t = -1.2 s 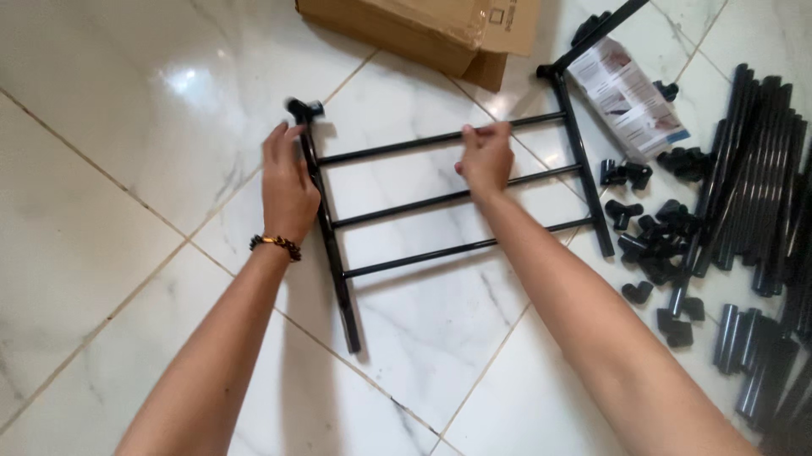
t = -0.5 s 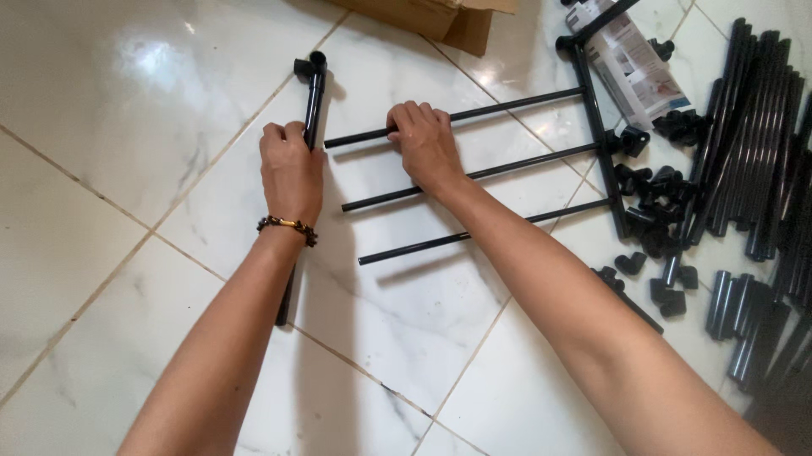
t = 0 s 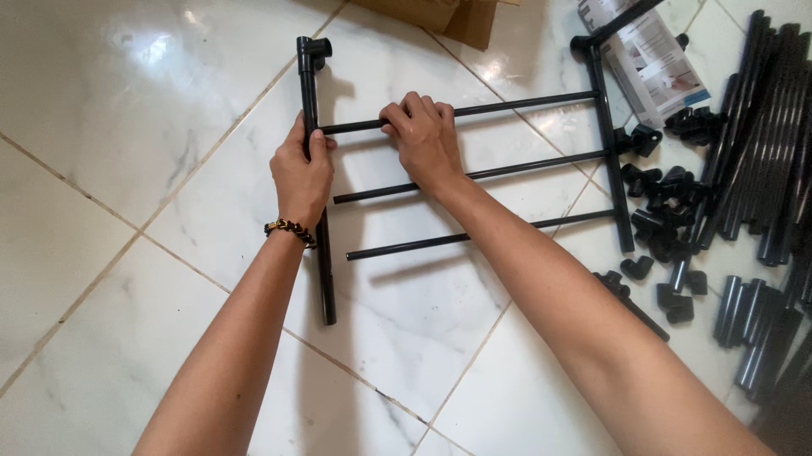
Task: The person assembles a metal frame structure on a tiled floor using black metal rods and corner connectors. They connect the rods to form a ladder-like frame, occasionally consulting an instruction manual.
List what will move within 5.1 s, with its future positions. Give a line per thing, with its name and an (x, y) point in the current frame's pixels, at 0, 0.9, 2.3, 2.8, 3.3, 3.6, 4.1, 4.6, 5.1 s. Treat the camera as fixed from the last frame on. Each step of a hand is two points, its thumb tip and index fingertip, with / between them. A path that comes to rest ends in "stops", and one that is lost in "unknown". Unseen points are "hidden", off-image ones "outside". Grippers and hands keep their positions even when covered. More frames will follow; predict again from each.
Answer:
black side rod with corner connector: (317, 182) (315, 186) (336, 195) (337, 194) (345, 191) (347, 196) stops
black three-rung ladder frame: (492, 172) (491, 181) (512, 201) (513, 204) (510, 208) (509, 209) (509, 201) (513, 196) (532, 230)
left hand: (316, 130)/(305, 106) (318, 134)/(301, 112) (352, 151)/(346, 122) (358, 152)/(351, 143) (360, 148)/(358, 136) (366, 144)/(369, 155) (366, 140)/(367, 162) (366, 141)/(363, 159) (374, 147)/(361, 159)
right hand: (386, 124)/(386, 122) (386, 126)/(388, 120) (373, 144)/(369, 137) (373, 143)/(384, 145) (372, 138)/(386, 142) (365, 139)/(381, 144) (367, 135)/(379, 141) (375, 136)/(389, 142) (389, 147)/(396, 147)

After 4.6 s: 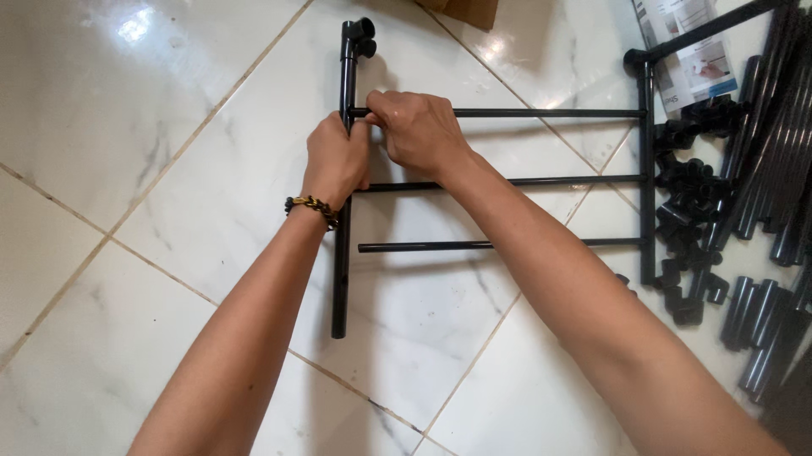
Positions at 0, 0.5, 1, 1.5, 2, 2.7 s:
black side rod with corner connector: (345, 180) (349, 181) (352, 179) (364, 177) (357, 175) (347, 180)
black three-rung ladder frame: (523, 181) (542, 218) (575, 227) (567, 226) (541, 189) (533, 200)
left hand: (363, 119)/(360, 138) (372, 125)/(358, 138) (372, 128)/(357, 135) (384, 125)/(371, 126) (376, 127)/(358, 121) (384, 153)/(357, 103)
right hand: (373, 113)/(388, 120) (388, 125)/(396, 125) (393, 133)/(394, 128) (399, 128)/(404, 128) (380, 110)/(384, 96) (493, 170)/(495, 131)

